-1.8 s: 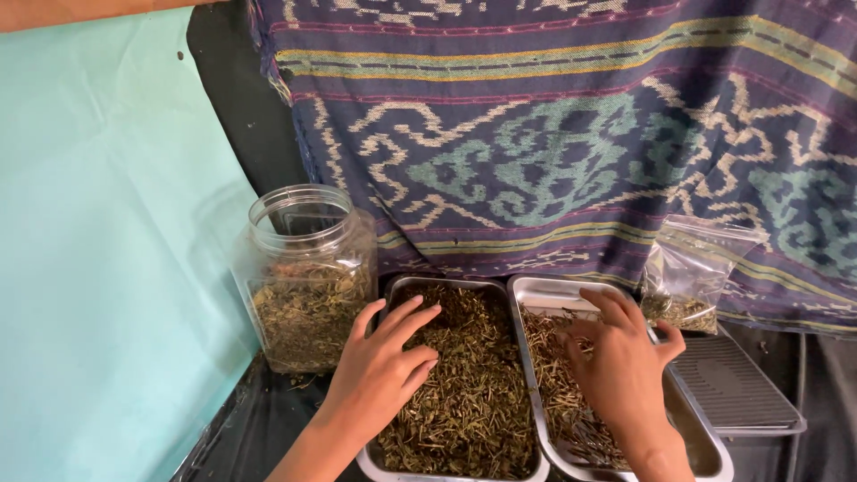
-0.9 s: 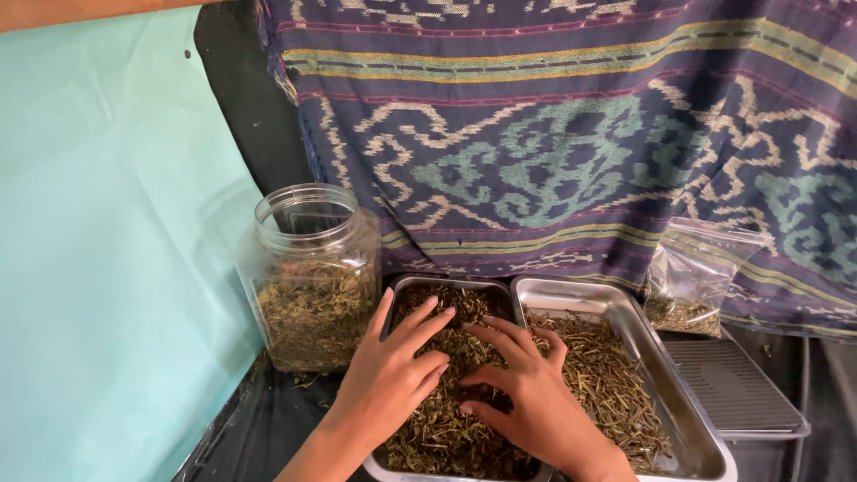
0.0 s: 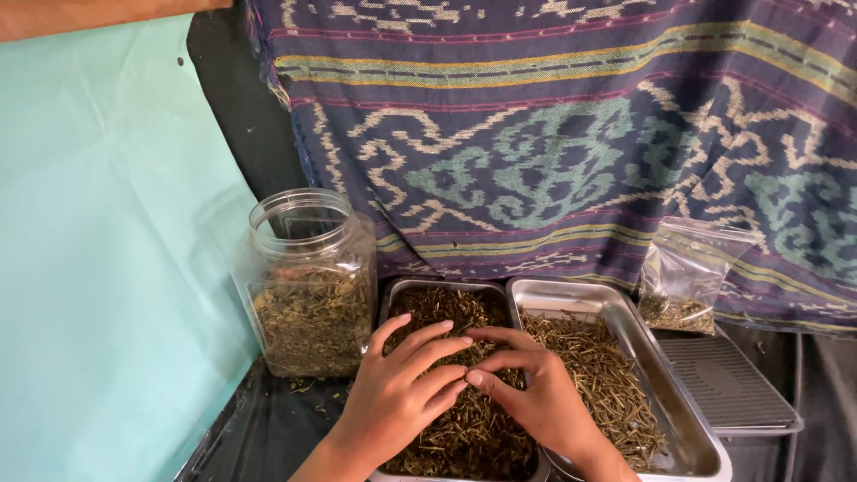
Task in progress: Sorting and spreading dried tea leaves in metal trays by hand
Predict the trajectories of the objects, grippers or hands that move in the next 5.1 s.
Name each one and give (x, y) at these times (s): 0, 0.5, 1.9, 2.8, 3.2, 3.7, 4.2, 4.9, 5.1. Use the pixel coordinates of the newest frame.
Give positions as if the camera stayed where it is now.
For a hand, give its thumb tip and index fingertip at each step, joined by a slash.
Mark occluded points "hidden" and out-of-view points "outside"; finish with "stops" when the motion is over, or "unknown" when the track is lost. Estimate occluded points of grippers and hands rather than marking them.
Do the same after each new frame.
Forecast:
pile of dried tea leaves: (458, 402) (458, 402) (457, 388) (451, 390) (451, 390) (451, 390) (457, 385) (446, 387) (446, 387)
small dried tea leaf: hidden hidden hidden (467, 373) (342, 201) hidden hidden hidden hidden
left hand: (466, 379)/(461, 375) (461, 377)/(462, 367) (452, 363)/(447, 355) (465, 378)/(461, 373) (329, 208)/(335, 210) (448, 401)/(432, 324) (441, 432)/(449, 359) (441, 349)/(442, 344) (426, 351)/(425, 344)
right hand: (467, 374)/(464, 379) (472, 368)/(467, 366) (479, 379)/(476, 376) (477, 375)/(479, 373) (478, 379)/(475, 376) (479, 373)/(476, 368) (477, 378)/(474, 371) (476, 380)/(481, 377) (468, 381)/(462, 353)

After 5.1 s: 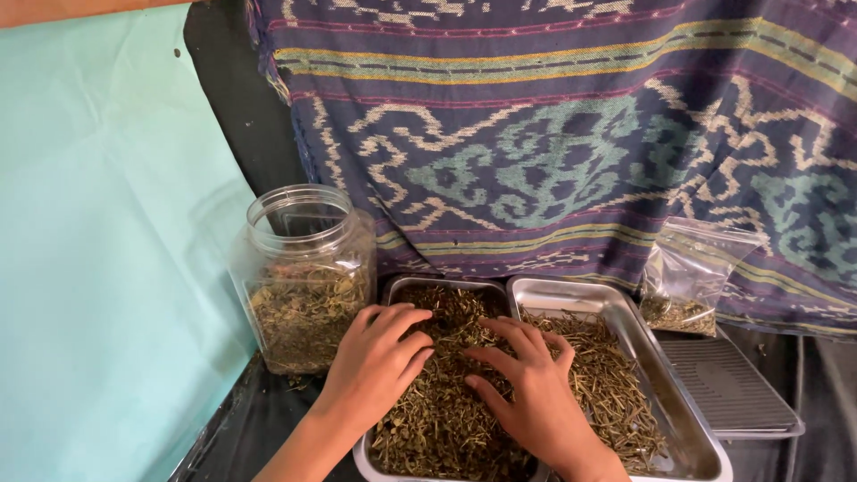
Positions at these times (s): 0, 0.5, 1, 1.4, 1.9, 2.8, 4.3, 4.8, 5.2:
dried tea stem: hidden (463, 368) (558, 335) hidden hidden hidden hidden hidden hidden
left hand: (427, 350)/(426, 343) (456, 378)/(453, 368) (435, 358)/(431, 363) (428, 346)/(428, 346) (426, 347)/(427, 344) (432, 354)/(433, 353) (431, 355)/(433, 354) (430, 357)/(432, 357) (461, 386)/(457, 384)
right hand: (470, 381)/(464, 353) (477, 369)/(475, 365) (562, 339)/(567, 349) (455, 387)/(453, 364) (454, 365)/(455, 355) (473, 416)/(472, 404) (538, 355)/(539, 354) (483, 389)/(487, 392) (478, 386)/(481, 385)

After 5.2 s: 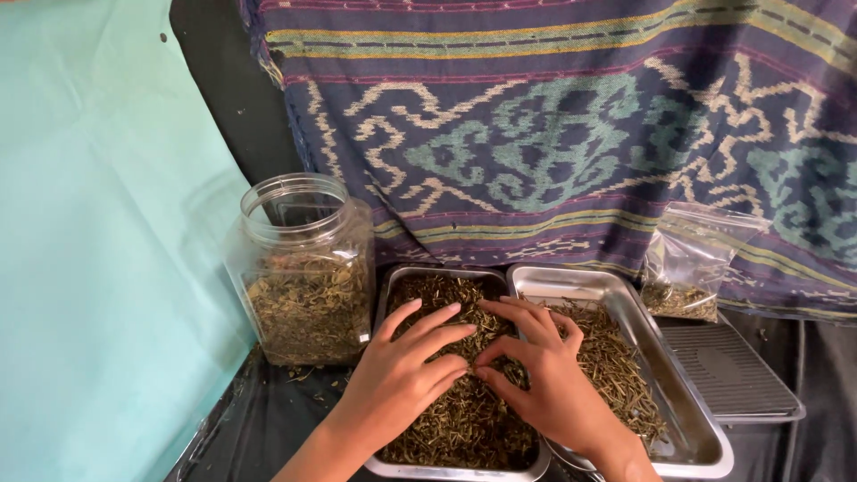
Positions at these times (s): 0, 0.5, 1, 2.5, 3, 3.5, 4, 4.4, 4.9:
dried tea stem: (471, 368) (508, 331) hidden hidden hidden hidden hidden hidden hidden
dried tea stem: hidden hidden hidden hidden hidden (464, 358) (461, 361) (518, 325) hidden
left hand: (461, 374)/(457, 371) (447, 355)/(445, 355) (444, 354)/(446, 355) (437, 349)/(436, 345) (441, 350)/(441, 345) (453, 362)/(456, 353) (455, 366)/(457, 362) (438, 348)/(440, 344) (439, 350)/(440, 346)
right hand: (478, 373)/(481, 372) (522, 347)/(517, 334) (482, 385)/(487, 370) (444, 417)/(440, 412) (431, 430)/(439, 412) (471, 371)/(470, 364) (468, 371)/(468, 367) (523, 344)/(521, 333) (458, 392)/(439, 373)

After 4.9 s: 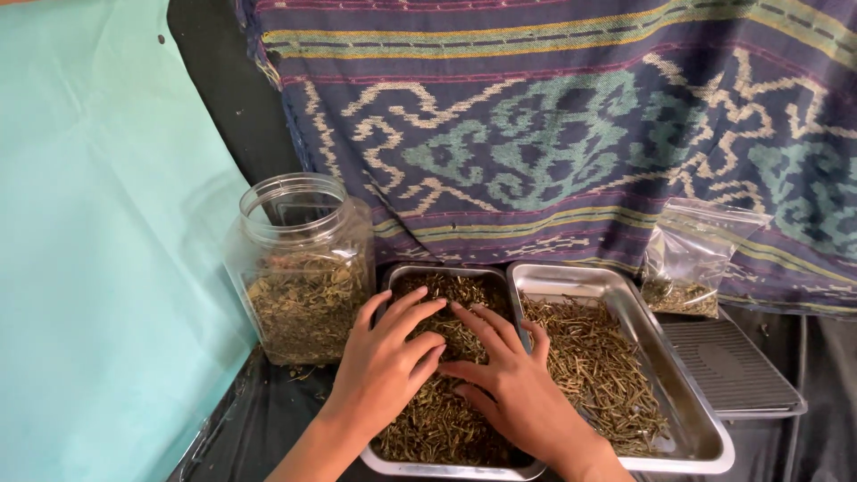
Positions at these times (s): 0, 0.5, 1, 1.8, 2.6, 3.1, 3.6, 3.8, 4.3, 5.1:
dried tea stem: hidden (461, 358) (460, 357) (533, 325) hidden hidden hidden hidden hidden hidden
left hand: (440, 348)/(441, 344) (456, 362)/(456, 350) (449, 358)/(449, 352) (442, 351)/(442, 349) (444, 353)/(444, 349) (453, 363)/(454, 358) (447, 356)/(447, 350) stops
right hand: (459, 390)/(440, 371) (467, 370)/(462, 359) (471, 370)/(465, 363) (535, 330)/(542, 329) (473, 375)/(470, 364) (468, 371)/(465, 367) (472, 384)/(480, 379) (469, 387)/(475, 383) (470, 386)/(471, 378) (487, 362)/(485, 360)

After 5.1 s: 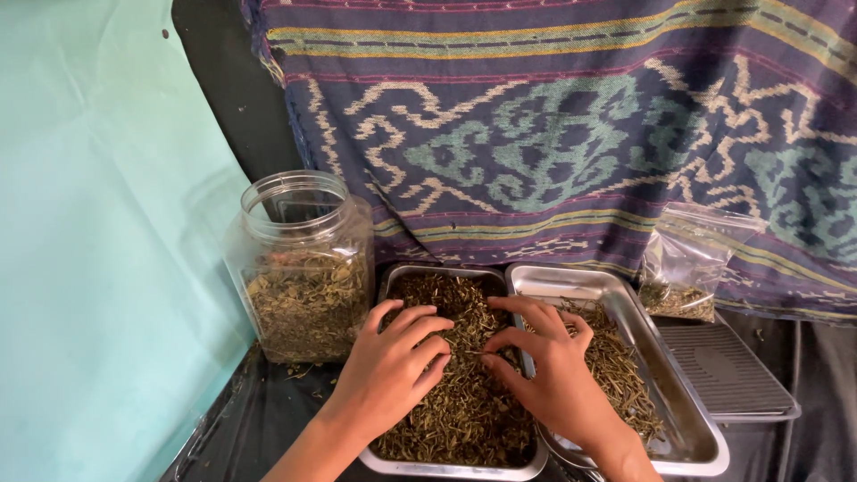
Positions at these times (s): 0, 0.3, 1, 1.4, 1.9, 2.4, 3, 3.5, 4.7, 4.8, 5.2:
left hand: (446, 356)/(446, 354) (476, 385)/(471, 347) (442, 350)/(436, 325) (438, 345)/(439, 334) (435, 343)/(437, 336) (436, 347)/(439, 343) (459, 368)/(459, 360) (456, 365)/(456, 364) (443, 353)/(441, 351) stops
right hand: (486, 362)/(484, 360) (481, 358)/(476, 352) (470, 396)/(475, 398) (481, 379)/(483, 384) (523, 349)/(525, 328) (480, 382)/(479, 373) (467, 367)/(468, 364) (468, 365)/(472, 357) (471, 391)/(473, 385) (479, 375)/(482, 375) (486, 361)/(483, 332)

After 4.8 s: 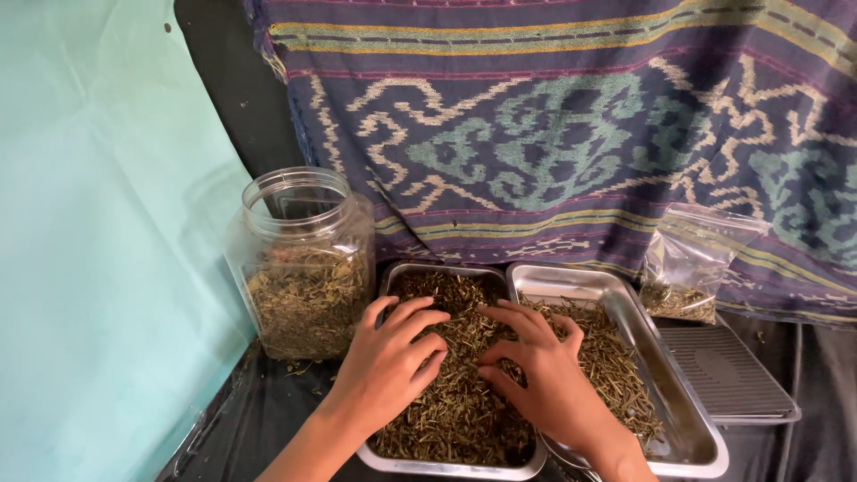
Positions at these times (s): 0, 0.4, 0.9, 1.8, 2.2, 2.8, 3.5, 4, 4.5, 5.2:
pile of dried tea leaves: (455, 372) (455, 372) (455, 372) (436, 372) (442, 377) (448, 373) (449, 375) (454, 372) (455, 372) (445, 374)
left hand: (443, 352)/(442, 353) (443, 354)/(443, 352) (437, 343)/(437, 340) (415, 312)/(413, 308) (416, 313)/(414, 315) (420, 318)/(420, 320) (424, 320)/(423, 321) (427, 326)/(427, 326) stops
right hand: (479, 375)/(482, 374) (486, 361)/(483, 331) (456, 380)/(467, 366) (407, 450)/(400, 333) (414, 399)/(409, 323) (502, 452)/(486, 332) (484, 395)/(481, 369) (508, 451)/(504, 353) (501, 408)/(511, 388) (445, 383)/(442, 364)

